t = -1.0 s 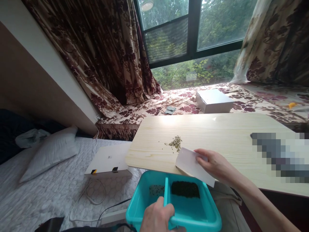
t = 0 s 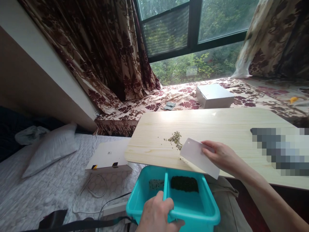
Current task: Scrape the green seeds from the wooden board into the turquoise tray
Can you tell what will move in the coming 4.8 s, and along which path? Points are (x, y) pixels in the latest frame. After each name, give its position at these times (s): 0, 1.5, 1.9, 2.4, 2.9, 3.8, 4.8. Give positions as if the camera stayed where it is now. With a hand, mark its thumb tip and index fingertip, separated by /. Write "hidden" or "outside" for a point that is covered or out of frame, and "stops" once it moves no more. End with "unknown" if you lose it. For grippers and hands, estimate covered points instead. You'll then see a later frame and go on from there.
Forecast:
turquoise two-compartment tray: (172, 198) (215, 210) (215, 211) (214, 209) (212, 207) (209, 204) (186, 205)
white plastic scraper: (199, 158) (219, 163) (218, 161) (205, 163) (201, 160) (192, 155) (216, 153)
left hand: (178, 225)/(170, 217) outside/(214, 231) outside/(214, 230) outside/(214, 229) outside/(210, 224) outside/(208, 222) outside/(183, 221)
right hand: (203, 147)/(197, 147) (227, 157)/(216, 151) (226, 155)/(216, 151) (213, 156)/(204, 153) (208, 154)/(200, 153) (199, 150)/(191, 149) (225, 147)/(217, 143)

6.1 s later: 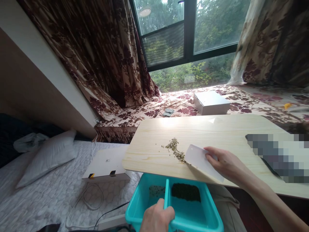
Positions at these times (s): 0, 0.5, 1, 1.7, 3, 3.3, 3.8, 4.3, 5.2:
turquoise two-compartment tray: (173, 204) (173, 206) (175, 207) (176, 208) (173, 207) (167, 205) (173, 209) (183, 212) (197, 216)
white plastic scraper: (204, 162) (206, 167) (216, 170) (211, 171) (202, 169) (196, 169) (209, 162) (197, 160) (202, 167)
left hand: outside/(169, 223) outside/(171, 226) outside/(173, 227) outside/(174, 228) outside/(170, 224) (172, 231)/(164, 225) outside/(171, 228) outside outside
right hand: (207, 153)/(201, 152) (210, 157)/(203, 155) (220, 159)/(213, 157) (213, 160)/(208, 159) (206, 158)/(200, 158) (199, 158)/(192, 157) (215, 155)/(209, 152) (200, 152)/(194, 150) (205, 157)/(198, 153)

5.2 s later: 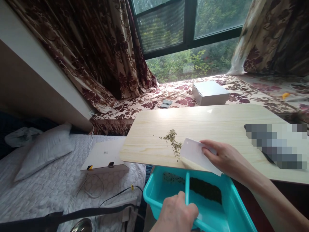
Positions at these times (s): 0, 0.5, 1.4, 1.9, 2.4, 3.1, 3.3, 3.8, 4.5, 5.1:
turquoise two-compartment tray: (194, 201) (195, 201) (197, 201) (197, 201) (197, 201) (192, 202) (177, 202) (163, 198) (169, 200) (170, 200)
left hand: outside/(190, 217) outside/(193, 220) outside/(194, 218) outside/(194, 218) outside/(195, 219) outside/(187, 220) outside/(172, 220) (166, 225)/(159, 217) (174, 231)/(165, 218) (176, 229)/(167, 217)

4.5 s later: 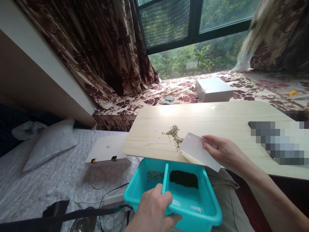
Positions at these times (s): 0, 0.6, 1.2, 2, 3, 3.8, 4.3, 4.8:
turquoise two-compartment tray: (171, 192) (172, 192) (170, 190) (169, 187) (169, 190) (188, 196) (200, 195) (206, 195)
white plastic scraper: (200, 151) (200, 154) (198, 152) (196, 152) (207, 153) (213, 153) (205, 155) (196, 156)
left hand: (176, 220)/(167, 209) (177, 219)/(169, 207) (174, 216)/(167, 207) (173, 215)/(165, 204) (174, 219)/(166, 207) (195, 230)/(181, 211) outside/(196, 212) outside/(202, 211)
right hand: (204, 142)/(198, 140) (204, 144)/(197, 143) (200, 142)/(194, 140) (199, 143)/(193, 142) (212, 144)/(206, 142) (217, 143)/(211, 142) (210, 145)/(207, 149) (200, 145)/(198, 150)

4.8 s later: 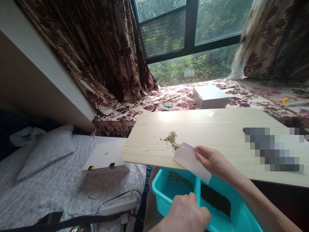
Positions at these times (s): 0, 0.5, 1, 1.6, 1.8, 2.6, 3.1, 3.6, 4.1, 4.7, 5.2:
turquoise two-compartment tray: (204, 204) (193, 201) (179, 200) (167, 199) (170, 199) (174, 199) stops
white plastic scraper: (193, 162) (203, 155) (200, 155) (200, 148) (198, 153) (206, 158) (201, 154) (198, 155) (198, 157) (201, 161) (198, 160)
left hand: outside/(200, 221) outside/(190, 220) outside/(173, 218) (170, 230)/(163, 220) (173, 231)/(165, 220) (176, 229)/(170, 220) (175, 230)/(169, 220) stops
right hand: (196, 151)/(195, 156) (207, 147)/(202, 147) (202, 145)/(198, 146) (207, 145)/(199, 144) (206, 148)/(198, 147) (213, 153)/(205, 151) (207, 150)/(200, 149) (206, 152)/(198, 150) (205, 153)/(197, 152) (209, 157)/(201, 157) (205, 155)/(197, 155)

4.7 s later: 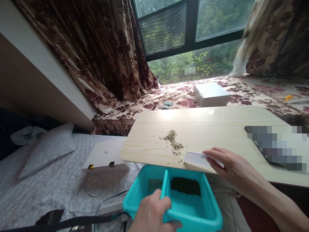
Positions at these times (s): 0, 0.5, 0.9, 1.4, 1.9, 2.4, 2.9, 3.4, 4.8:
turquoise two-compartment tray: (171, 197) (172, 197) (172, 197) (171, 197) (168, 197) (165, 197) (158, 197) (157, 197) (179, 203)
white plastic scraper: (201, 160) (198, 160) (200, 162) (198, 162) (197, 159) (192, 165) (180, 159) (180, 156) (184, 154)
left hand: (174, 226)/(167, 217) (174, 228)/(167, 218) (174, 226)/(167, 217) (174, 224)/(166, 215) (171, 223)/(164, 215) (168, 223)/(160, 217) (161, 222)/(154, 216) (159, 222)/(154, 217) outside/(174, 223)
right hand: (209, 156)/(201, 156) (205, 155)/(197, 154) (208, 157)/(200, 157) (205, 158)/(197, 157) (203, 153)/(197, 151) (198, 158)/(191, 159) (185, 154)/(179, 154) (187, 151)/(181, 152) (188, 149)/(183, 148)

